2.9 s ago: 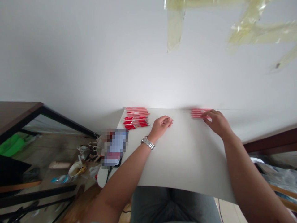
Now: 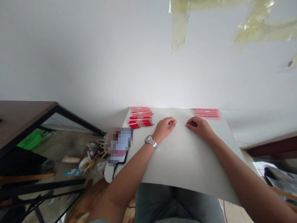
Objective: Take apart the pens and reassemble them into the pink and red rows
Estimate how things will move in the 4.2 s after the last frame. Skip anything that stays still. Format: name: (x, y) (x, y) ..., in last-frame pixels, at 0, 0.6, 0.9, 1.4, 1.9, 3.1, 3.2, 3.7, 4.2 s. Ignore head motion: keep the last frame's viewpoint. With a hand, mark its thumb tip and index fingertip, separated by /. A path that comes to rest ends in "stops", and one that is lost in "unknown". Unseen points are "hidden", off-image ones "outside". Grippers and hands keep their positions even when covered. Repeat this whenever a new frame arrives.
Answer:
pink pen: (141, 113) (141, 113) (141, 113) (147, 111) (159, 108) (180, 119) (181, 119) (183, 121) (184, 121)
left hand: (176, 123)/(177, 124) (152, 112)/(154, 111) (143, 113)/(144, 111) (143, 112)/(143, 112) (156, 107)/(155, 108) (179, 119)/(178, 119) (180, 120)/(179, 119) (178, 117)/(179, 116) (176, 116)/(179, 115)

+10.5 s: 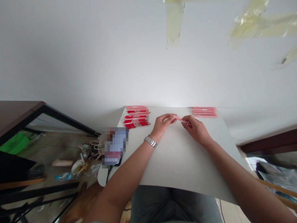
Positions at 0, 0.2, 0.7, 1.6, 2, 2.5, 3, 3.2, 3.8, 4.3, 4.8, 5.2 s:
pink pen: (182, 121) (182, 120) (183, 121) (183, 120) (183, 121) (183, 120) (183, 121) (183, 121) (183, 121) (188, 123) stops
left hand: (175, 116)/(177, 116) (175, 116)/(177, 116) (175, 116)/(177, 115) (176, 118)/(178, 115) (176, 118)/(178, 116) (176, 118)/(178, 115) (176, 118)/(177, 116) (176, 117)/(177, 116) (176, 117)/(177, 116) (173, 114)/(174, 115) (172, 113)/(173, 113) (169, 112)/(171, 112)

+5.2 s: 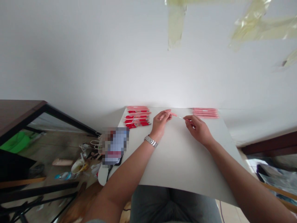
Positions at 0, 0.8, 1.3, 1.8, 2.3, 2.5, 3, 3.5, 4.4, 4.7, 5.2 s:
pink pen grip section: (172, 114) (165, 114) (166, 117) (166, 118) (166, 118) (166, 118) (165, 119) (168, 120) (176, 123) stops
left hand: (170, 113)/(172, 112) (168, 113)/(167, 112) (168, 118)/(169, 116) (168, 120)/(168, 119) (168, 120)/(168, 120) (168, 120)/(168, 117) (169, 118)/(169, 116) (173, 117)/(173, 114) (174, 119)/(175, 118) (174, 118)/(174, 118) (172, 116)/(172, 116)

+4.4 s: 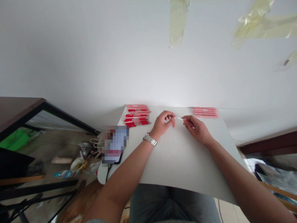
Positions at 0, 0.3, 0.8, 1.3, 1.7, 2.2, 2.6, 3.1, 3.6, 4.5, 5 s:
small metal pen spring: hidden hidden (172, 113) (173, 114) (173, 114) (171, 118) (171, 118) (171, 119) (171, 119) (171, 119) hidden
left hand: (175, 118)/(175, 117) (175, 117)/(174, 117) (173, 115)/(172, 115) (173, 115)/(170, 115) (172, 117)/(172, 115) (170, 120)/(172, 117) (170, 121)/(172, 118) (171, 122)/(173, 118) (169, 119)/(172, 117) (167, 115)/(170, 113) (178, 120)/(179, 117)

